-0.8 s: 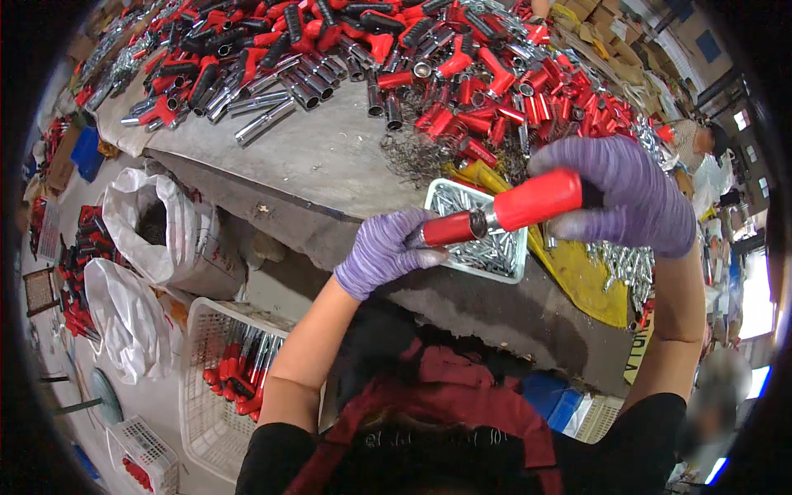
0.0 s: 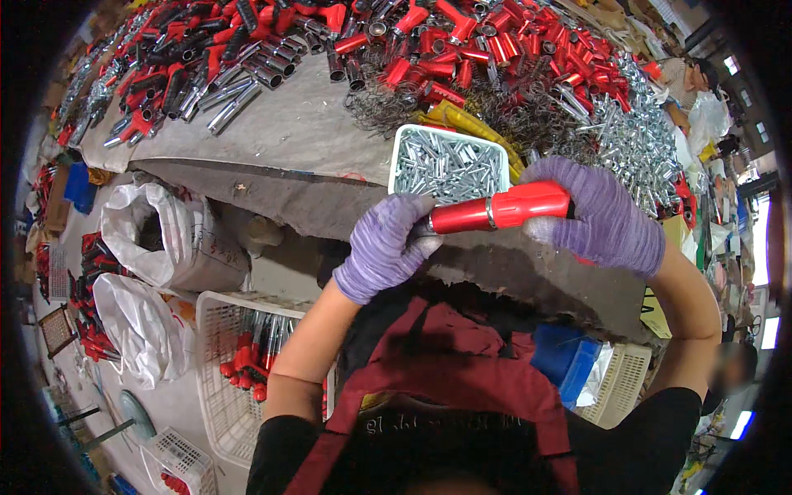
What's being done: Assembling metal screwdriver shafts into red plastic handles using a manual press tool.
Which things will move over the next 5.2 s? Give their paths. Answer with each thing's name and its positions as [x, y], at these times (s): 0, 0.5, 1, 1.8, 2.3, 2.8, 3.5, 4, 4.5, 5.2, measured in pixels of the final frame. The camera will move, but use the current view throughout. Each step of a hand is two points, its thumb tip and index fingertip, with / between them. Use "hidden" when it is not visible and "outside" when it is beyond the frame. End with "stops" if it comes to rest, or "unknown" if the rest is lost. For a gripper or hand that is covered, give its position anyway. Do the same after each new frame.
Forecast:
red pistol-grip tool with steel barrel: [485, 213] [482, 222] [480, 250] [487, 265] [500, 271] [507, 260] [502, 246] [512, 285] [501, 274] [489, 296]
short steel nozzle pin: hidden hidden hidden hidden hidden hidden hidden hidden [571, 245] [504, 293]
left hand: [437, 241]/[432, 208] [432, 237]/[425, 211] [434, 253]/[441, 220] [443, 254]/[446, 239] [454, 265]/[462, 242] [456, 243]/[473, 226] [456, 128]/[437, 168] [514, 285]/[501, 259] [519, 290]/[513, 271] [502, 319]/[501, 292]
right hand: [531, 234]/[530, 182] [527, 227]/[527, 203] [533, 248]/[518, 258] [540, 284]/[524, 277] [552, 289]/[557, 257] [555, 286]/[542, 285] [516, 309]/[485, 285] [605, 220]/[601, 213] [575, 251]/[572, 236] [650, 152]/[648, 145]

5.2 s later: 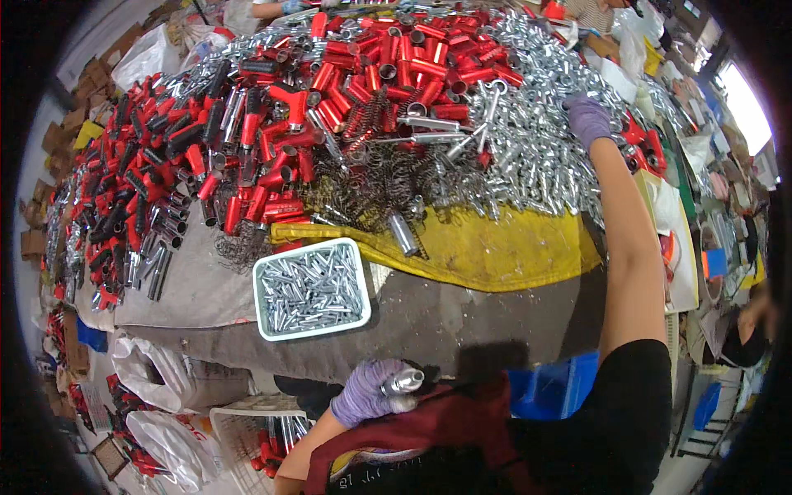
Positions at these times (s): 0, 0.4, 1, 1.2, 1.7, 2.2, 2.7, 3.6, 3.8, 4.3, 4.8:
red pistol-grip tool with steel barrel: [396, 386] [398, 380] [418, 362] [424, 358] [429, 360] [426, 367] [427, 367] [329, 436] [342, 426] [434, 384] [419, 377]
short steel nozzle pin: [413, 377] [414, 369] [453, 347] [460, 333] [459, 350] [457, 368] [457, 369] [285, 433] [261, 424] hidden hidden
small steel collar nut: hidden hidden hidden hidden [453, 356] [428, 386] [435, 383] [294, 433] [271, 425] hidden hidden
left hand: [417, 404]/[411, 376] [416, 402]/[415, 372] [429, 386]/[427, 354] [436, 387]/[427, 355] [439, 391]/[425, 364] [438, 389]/[423, 365] [435, 392]/[424, 365] [356, 439]/[355, 436] [293, 441]/[303, 436] [432, 381]/[440, 381] [418, 374]/[423, 371]
right hand: [574, 109]/[570, 102] [591, 101]/[582, 100] [433, 389]/[415, 355] [423, 404]/[404, 352] [458, 366]/[454, 327] [428, 407]/[425, 365] [424, 413]/[442, 369] [401, 443]/[405, 387] [437, 440]/[432, 408] [439, 405]/[441, 380] [424, 393]/[421, 372]

